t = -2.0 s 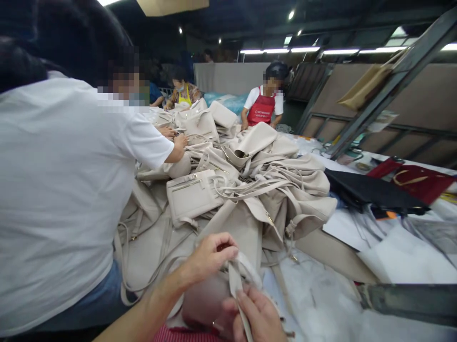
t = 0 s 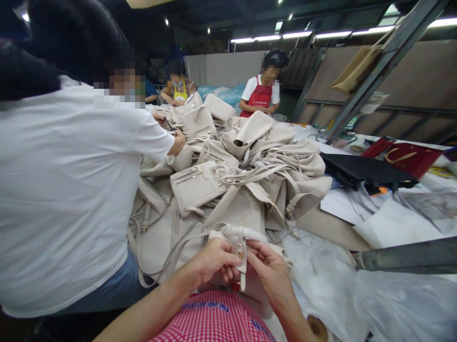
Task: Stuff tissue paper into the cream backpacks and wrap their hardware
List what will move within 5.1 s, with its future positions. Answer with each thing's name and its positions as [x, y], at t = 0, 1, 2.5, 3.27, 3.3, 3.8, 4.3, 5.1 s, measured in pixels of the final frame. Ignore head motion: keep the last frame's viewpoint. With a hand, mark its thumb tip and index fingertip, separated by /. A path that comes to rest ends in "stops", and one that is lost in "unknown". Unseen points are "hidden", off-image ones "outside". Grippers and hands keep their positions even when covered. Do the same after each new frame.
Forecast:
small cream backpack with top handle and tag: [239, 266] [237, 260] [242, 271] [245, 276] [244, 274] [256, 275] [257, 282] [258, 292]
left hand: [242, 264]/[242, 265] [242, 259]/[243, 257] [239, 257]/[237, 262] [229, 235]/[230, 242] [229, 238]/[230, 243] [251, 235]/[250, 241] [249, 251]/[246, 248] [243, 258]/[240, 257]
right hand: [244, 250]/[243, 245] [241, 258]/[250, 245] [245, 265]/[252, 271] [233, 287]/[246, 297] [234, 285]/[248, 295] [238, 303]/[249, 306] [296, 323]/[292, 318] [290, 310]/[280, 303]

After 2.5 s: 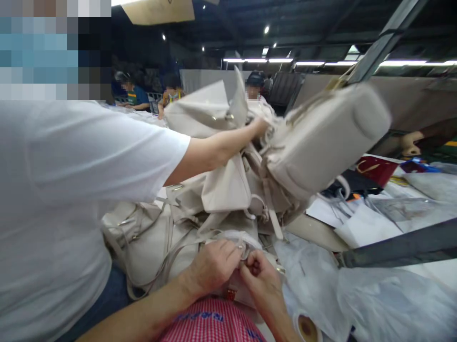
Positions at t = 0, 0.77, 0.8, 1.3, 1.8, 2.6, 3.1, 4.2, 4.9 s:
small cream backpack with top handle and tag: [239, 271] [242, 275] [241, 273] [253, 273] [254, 279] [255, 288] [249, 291] [244, 304] [246, 301]
white tissue paper sheet: hidden hidden hidden hidden hidden [284, 294] [306, 323] [243, 320] [236, 322]
left hand: [237, 256]/[234, 262] [227, 236]/[228, 243] [227, 238]/[227, 244] [247, 234]/[246, 242] [246, 249]/[242, 247] [241, 256]/[238, 257] [241, 265]/[235, 261] [228, 306]/[228, 312] [226, 304]/[216, 299]
right hand: [241, 265]/[248, 270] [231, 287]/[243, 295] [233, 284]/[246, 293] [236, 303]/[247, 304] [289, 323]/[286, 319] [283, 312]/[274, 307] outside/[307, 331] [246, 296]/[230, 297] [242, 294]/[226, 290]

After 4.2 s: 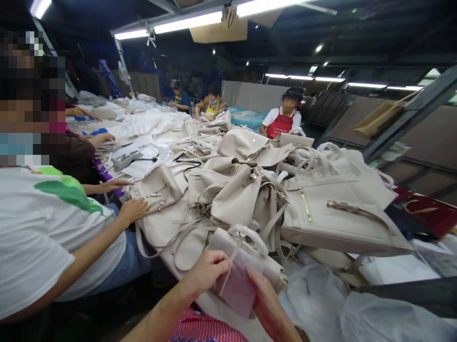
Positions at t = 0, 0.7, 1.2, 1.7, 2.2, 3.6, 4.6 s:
white tissue paper sheet: [241, 282] [235, 282] [235, 274] [235, 270] [237, 267] [238, 275] [262, 276]
left hand: [232, 266]/[230, 272] [229, 268]/[222, 261] [212, 254]/[205, 248] [219, 251]/[213, 241] [222, 247]/[220, 240] [246, 258]/[237, 267] [262, 269]/[257, 261]
right hand: [248, 264]/[233, 265] [244, 261]/[231, 259] [250, 258]/[235, 256] [253, 256]/[238, 255] [253, 255]/[238, 254] [236, 264]/[236, 257] [258, 286]/[246, 293]

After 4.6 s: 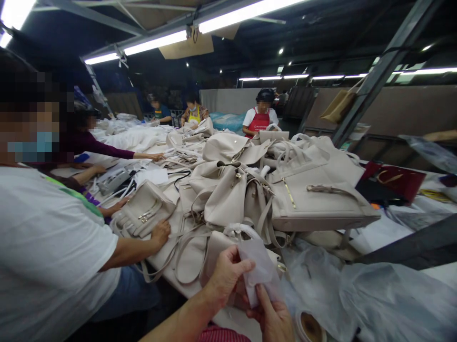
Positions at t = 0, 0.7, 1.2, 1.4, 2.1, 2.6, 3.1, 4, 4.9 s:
white tissue paper sheet: [258, 271] [252, 275] [243, 271] [241, 273] [231, 279] [228, 282] [234, 286] [232, 282] [231, 274]
left hand: [255, 263]/[251, 257] [240, 251]/[236, 247] [233, 238]/[238, 242] [240, 257]/[234, 252] [227, 260]/[226, 254] [234, 264]/[238, 266] [239, 282]/[233, 269] [220, 274]/[222, 274] [239, 252]/[229, 257]
right hand: [256, 282]/[247, 292] [258, 294]/[255, 288] [252, 296]/[244, 288] [247, 306]/[239, 293] [235, 262]/[234, 262] [230, 264]/[236, 264] [232, 256]/[237, 265] [232, 255]/[238, 266] [236, 250]/[232, 249]

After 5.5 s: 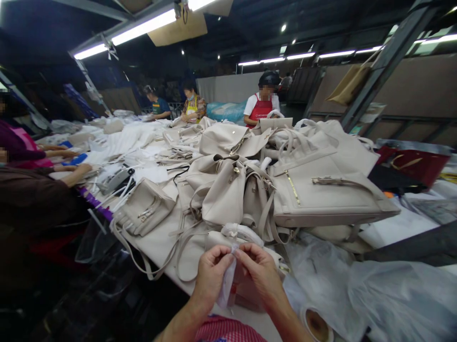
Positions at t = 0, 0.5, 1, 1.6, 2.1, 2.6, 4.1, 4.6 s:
small cream backpack with top handle and tag: [244, 268] [243, 270] [244, 272] [251, 265] [248, 264] [244, 263] [235, 276] [237, 276]
white tissue paper sheet: [228, 280] [232, 286] [225, 285] [229, 269] [234, 262] [232, 264] [222, 276] [219, 289]
left hand: [236, 256]/[235, 257] [236, 259]/[231, 260] [238, 259]/[229, 259] [240, 255]/[233, 253] [241, 249]/[236, 247] [238, 248]/[235, 255] [228, 259]/[220, 256] [227, 268]/[229, 258]
right hand: [235, 249]/[238, 254] [232, 251]/[236, 257] [236, 257]/[237, 247] [337, 294]/[324, 296] outside [286, 323]/outside [225, 256]/[228, 239] [222, 260]/[224, 253]

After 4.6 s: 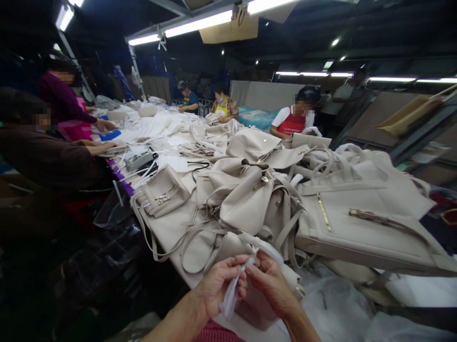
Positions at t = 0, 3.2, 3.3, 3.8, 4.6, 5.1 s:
small cream backpack with top handle and tag: [257, 283] [169, 158] [170, 156] [194, 159] stops
cream flap backpack with gold clasp: [248, 200] [248, 200] [248, 200] [229, 214] [218, 231] [223, 235]
left hand: [245, 271]/[245, 263] [168, 152]/[163, 154] [175, 157]/[171, 158] [239, 192]/[237, 196] [228, 255]/[229, 254] [213, 221]/[207, 229]
right hand: [243, 262]/[242, 256] [268, 217]/[267, 219] [270, 214]/[270, 216] [240, 221]/[237, 227] [245, 240]/[260, 233] [249, 237]/[252, 233]

